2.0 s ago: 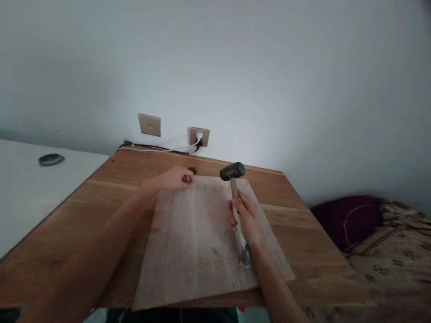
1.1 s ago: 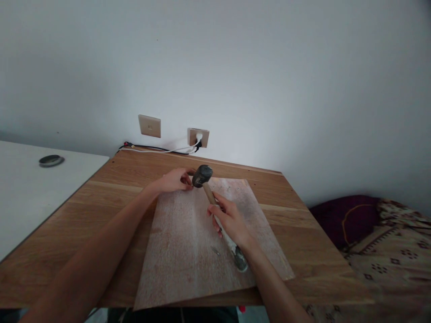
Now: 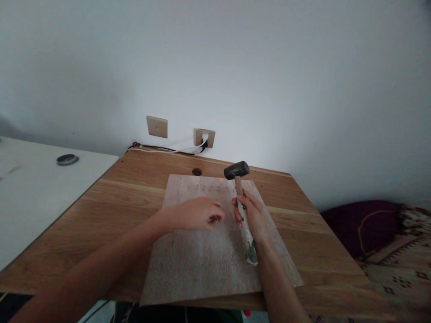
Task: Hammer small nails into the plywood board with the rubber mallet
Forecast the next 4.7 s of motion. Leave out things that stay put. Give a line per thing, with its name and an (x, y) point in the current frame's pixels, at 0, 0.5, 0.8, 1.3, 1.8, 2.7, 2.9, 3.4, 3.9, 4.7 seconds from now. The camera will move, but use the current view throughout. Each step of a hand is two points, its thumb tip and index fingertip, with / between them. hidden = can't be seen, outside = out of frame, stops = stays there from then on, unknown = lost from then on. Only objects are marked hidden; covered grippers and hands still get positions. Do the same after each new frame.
rubber mallet with black head and white handle: (242, 202) (224, 207) (212, 208) (223, 212) (218, 230) (286, 233) (298, 235) (223, 222) (214, 230) (214, 230)
plywood board: (215, 234) (215, 234) (215, 234) (215, 234) (215, 234) (287, 236) (297, 238) (220, 227) (199, 228) (199, 228)
small metal nail: (220, 220) (189, 186) (189, 185) hidden hidden hidden hidden hidden hidden hidden
left hand: (210, 222)/(214, 229) (188, 188)/(191, 188) (188, 188)/(191, 184) (188, 188)/(190, 177) (185, 182)/(186, 179) (248, 195)/(245, 184) (254, 207)/(252, 197) (196, 185)/(193, 182) (177, 181)/(182, 184) (187, 183)/(186, 184)
right hand: (236, 196)/(235, 199) (217, 205)/(212, 198) (205, 207)/(199, 197) (214, 213)/(217, 195) (208, 227)/(210, 224) (317, 253)/(312, 240) unknown

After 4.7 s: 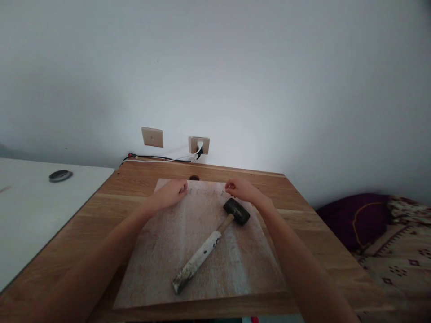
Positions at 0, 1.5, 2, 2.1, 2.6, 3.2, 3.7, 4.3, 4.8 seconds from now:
rubber mallet with black head and white handle: (216, 236) (216, 236) (216, 236) (216, 236) (216, 236) (216, 236) (150, 222) (195, 226) (224, 227)
plywood board: (200, 237) (200, 237) (200, 237) (200, 237) (200, 237) (202, 235) (155, 224) (189, 224) (216, 229)
left hand: (186, 191)/(184, 193) (193, 191)/(190, 195) (191, 178)/(186, 186) (191, 177)/(188, 184) (203, 201)/(201, 206) (170, 224)/(171, 227) (119, 208)/(120, 202) (161, 210)/(153, 214) (219, 241)/(219, 239)
right hand: (227, 190)/(225, 192) (198, 190)/(197, 192) (198, 182)/(192, 185) (194, 181)/(187, 183) (206, 185)/(200, 185) (249, 238)/(243, 223) (195, 237)/(196, 216) (238, 226)/(233, 221) (271, 219)/(266, 212)

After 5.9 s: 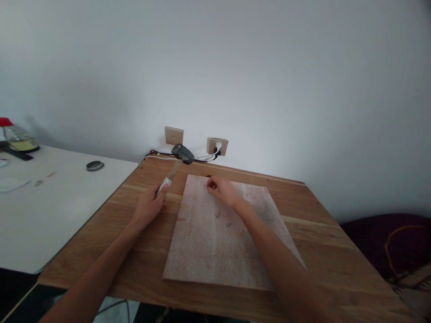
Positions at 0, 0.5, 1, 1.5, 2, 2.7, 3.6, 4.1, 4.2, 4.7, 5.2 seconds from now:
rubber mallet with black head and white handle: (167, 182) (174, 185) (180, 194) (182, 193) (179, 191) (178, 192) (185, 194) (186, 194) (187, 195) (196, 193) (192, 192)
left hand: (168, 186)/(165, 197) (173, 189)/(168, 200) (177, 199)/(175, 200) (179, 198)/(177, 199) (178, 196)/(177, 198) (178, 197)/(177, 198) (183, 199)/(182, 198) (184, 199)/(183, 200) (185, 199)/(184, 200) (193, 198)/(190, 200) (190, 197)/(188, 200)
right hand: (209, 189)/(204, 189) (206, 187)/(201, 187) (206, 189)/(206, 176) (226, 196)/(224, 196) (218, 185)/(211, 185) (213, 190)/(210, 186) (222, 202)/(215, 202) (220, 188)/(218, 188) (220, 190)/(218, 189) (231, 193)/(228, 187) (233, 192)/(224, 191)

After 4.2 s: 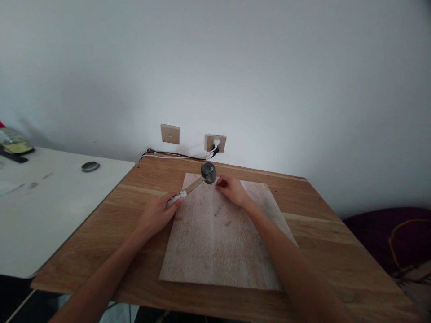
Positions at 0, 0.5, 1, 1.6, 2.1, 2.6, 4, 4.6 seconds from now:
rubber mallet with black head and white handle: (182, 194) (192, 192) (188, 191) (187, 193) (199, 192) (197, 192) (206, 193) (206, 191)
left hand: (180, 199)/(180, 200) (189, 197)/(186, 199) (186, 196)/(185, 199) (185, 197)/(183, 198) (196, 196)/(192, 198) (195, 196)/(192, 198) (205, 197)/(201, 198) (206, 195)/(202, 199)
right hand: (217, 188)/(215, 188) (228, 190)/(225, 185) (231, 190)/(222, 188) (224, 187)/(217, 188) (233, 193)/(229, 188) (236, 192)/(230, 192) (246, 192)/(240, 192) (240, 190)/(234, 182)

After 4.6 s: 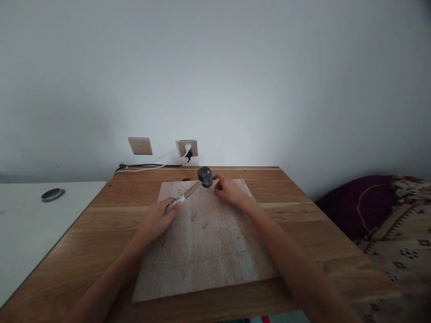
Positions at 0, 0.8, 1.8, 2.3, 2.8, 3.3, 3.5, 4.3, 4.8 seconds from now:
rubber mallet with black head and white handle: (181, 198) (186, 196) (181, 195) (199, 193) (201, 196) (195, 193) (194, 194) (200, 194) (211, 193)
small metal nail: (205, 225) (205, 225) (205, 225) (205, 225) (205, 225) (205, 226) (205, 226) (233, 188) hidden
left hand: (179, 203)/(179, 207) (185, 201)/(184, 205) (182, 199)/(176, 209) (198, 197)/(194, 204) (198, 199)/(196, 200) (195, 196)/(192, 200) (194, 198)/(192, 201) (199, 198)/(196, 203) (210, 197)/(208, 203)
right hand: (218, 190)/(211, 184) (219, 192)/(216, 182) (225, 189)/(221, 188) (225, 190)/(223, 180) (226, 191)/(225, 178) (207, 228)/(203, 232) (210, 224)/(208, 231) (233, 190)/(230, 187) (233, 195)/(235, 178)

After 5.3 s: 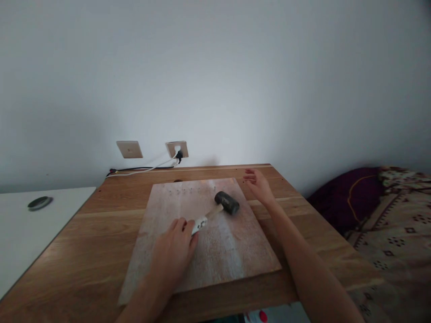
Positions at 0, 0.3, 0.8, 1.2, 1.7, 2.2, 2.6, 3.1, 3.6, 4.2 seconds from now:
rubber mallet with black head and white handle: (201, 222) (204, 230) (250, 223) (287, 222) (224, 222) (205, 230) stops
plywood board: (197, 232) (195, 232) (236, 224) (271, 223) (214, 223) (197, 232) stops
left hand: (194, 232)/(194, 228) (171, 242)/(174, 232) (195, 237)/(194, 226) (239, 253)/(239, 231) (168, 232)/(169, 228) (168, 194)/(172, 191) (170, 185)/(172, 184) (175, 193)/(177, 195) (174, 178)/(170, 182) (182, 194)/(181, 193)
right hand: (245, 180)/(242, 170) (247, 205)/(243, 197) (290, 217)/(284, 213) unknown

